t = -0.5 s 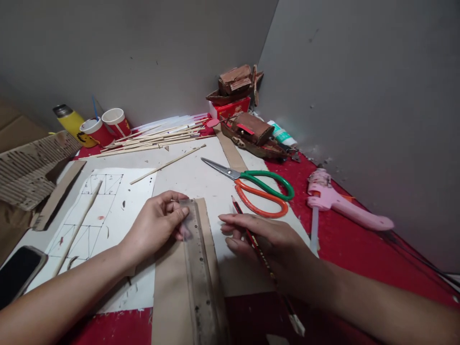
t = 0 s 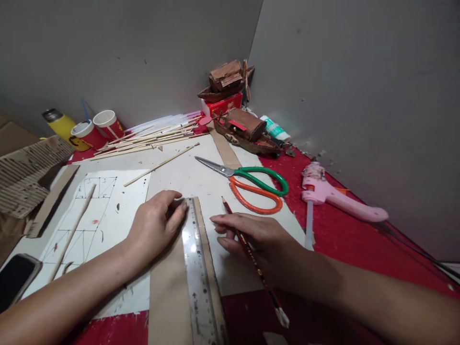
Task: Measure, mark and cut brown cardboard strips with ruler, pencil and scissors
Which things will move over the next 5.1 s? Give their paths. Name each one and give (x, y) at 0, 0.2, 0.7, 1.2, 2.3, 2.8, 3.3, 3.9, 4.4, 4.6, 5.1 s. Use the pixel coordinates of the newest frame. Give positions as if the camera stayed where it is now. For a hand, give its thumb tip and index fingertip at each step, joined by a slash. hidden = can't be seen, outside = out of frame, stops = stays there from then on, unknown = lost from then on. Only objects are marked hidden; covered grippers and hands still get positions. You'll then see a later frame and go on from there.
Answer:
red and black pencil: (252, 257) (253, 257) (252, 259) (274, 250) (255, 227) (253, 224) (257, 230) (258, 230) (257, 232) (260, 233) (262, 271)
left hand: (184, 207)/(184, 202) (187, 244)/(193, 222) (195, 268)/(197, 227) (196, 269)/(197, 225) (195, 270)/(192, 221) (195, 270)/(194, 231) (195, 270)/(196, 233) (196, 270)/(195, 232) (196, 270)/(196, 232) (195, 270)/(195, 232) (182, 241)/(185, 211)
right hand: (225, 237)/(211, 225) (225, 236)/(210, 225) (224, 238)/(209, 227) (231, 223)/(212, 210) (209, 226)/(209, 235) (208, 225)/(209, 236) (211, 228)/(209, 237) (211, 228)/(210, 238) (210, 228)/(208, 237) (212, 227)/(210, 236) (215, 246)/(215, 257)

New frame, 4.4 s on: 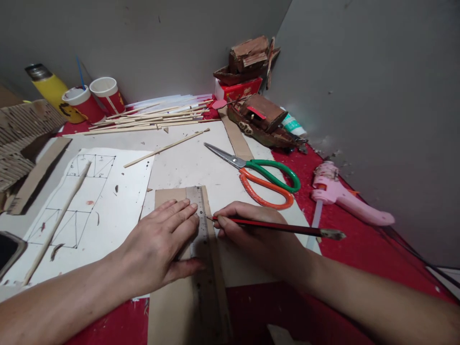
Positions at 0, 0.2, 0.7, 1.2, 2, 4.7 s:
clear plastic ruler: (203, 247) (203, 248) (200, 254) (197, 243) (194, 243) hidden
red and black pencil: (274, 226) (277, 227) (280, 267) (204, 269) (230, 252) hidden
left hand: (200, 260)/(204, 221) (199, 260)/(201, 221) (188, 230)/(193, 199) (183, 221)/(192, 191) (171, 205)/(175, 194) (87, 156)/(144, 166)
right hand: (220, 218)/(216, 227) (222, 217)/(218, 227) (228, 238)/(225, 249) (206, 327)/(190, 292) (222, 295)/(208, 255) unknown

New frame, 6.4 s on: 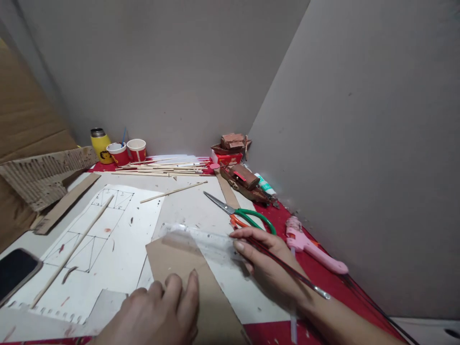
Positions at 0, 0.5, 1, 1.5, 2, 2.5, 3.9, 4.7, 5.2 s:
clear plastic ruler: (208, 243) (215, 231) (202, 263) (203, 272) (202, 270) stops
red and black pencil: (280, 263) (288, 249) (269, 269) (266, 291) (264, 286) (260, 284) stops
wide brown cardboard strip: (194, 295) (200, 304) stops
left hand: (179, 308)/(196, 276) (172, 317)/(198, 282) (191, 316)/(196, 281) (197, 327)/(204, 295) (198, 326)/(204, 294) (198, 323)/(203, 292) (199, 323)/(203, 291) (198, 320)/(202, 291) (197, 325)/(203, 295)
right hand: (233, 240)/(230, 238) (242, 231)/(240, 228) (233, 260)/(229, 253) (238, 275)/(223, 266) (238, 270)/(221, 263) (241, 269)/(220, 258) (240, 267)/(222, 263) (237, 270)/(219, 263) (236, 271)/(218, 261)

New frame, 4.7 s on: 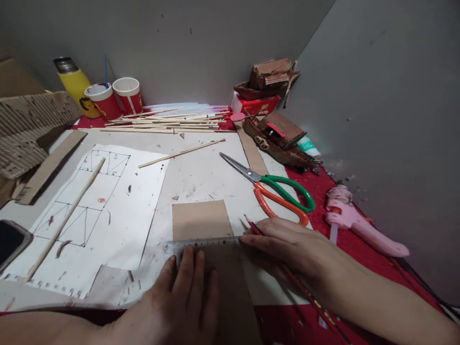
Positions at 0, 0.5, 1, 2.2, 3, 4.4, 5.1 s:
left hand: (207, 301)/(213, 272) (207, 306)/(214, 275) (211, 307)/(212, 273) (200, 304)/(215, 277) (199, 294)/(214, 271) (206, 299)/(216, 273) (203, 298)/(215, 272)
right hand: (260, 253)/(237, 244) (259, 253)/(235, 242) (259, 252)/(238, 247) (258, 253)/(243, 253) (257, 252)/(241, 251) (257, 252)/(246, 257) (257, 251)/(244, 254)

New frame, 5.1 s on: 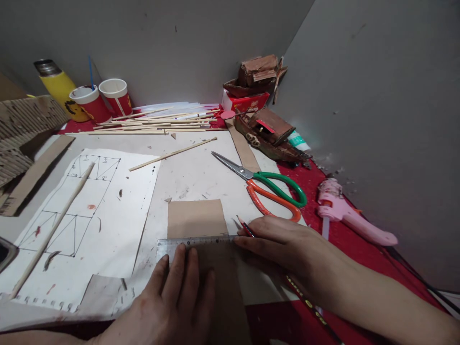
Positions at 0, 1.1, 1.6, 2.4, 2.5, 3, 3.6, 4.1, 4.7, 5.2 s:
red and black pencil: (287, 278) (287, 273) (287, 274) (286, 273) (286, 273) (286, 274) (286, 274) (286, 273) (288, 276) (246, 216)
left hand: (199, 302)/(210, 275) (199, 302)/(208, 272) (201, 300)/(210, 273) (198, 303)/(208, 274) (199, 302)/(208, 274) (201, 302)/(211, 270) (202, 302)/(210, 269) (203, 301)/(211, 270) (203, 306)/(211, 267) (208, 309)/(214, 267)
right hand: (250, 250)/(238, 254) (248, 251)/(233, 247) (248, 253)/(236, 250) (247, 252)/(235, 250) (248, 252)/(235, 251) (248, 252)/(236, 251) (247, 250)/(232, 247) (247, 252)/(230, 246) (252, 252)/(229, 243) (192, 232)/(193, 243)

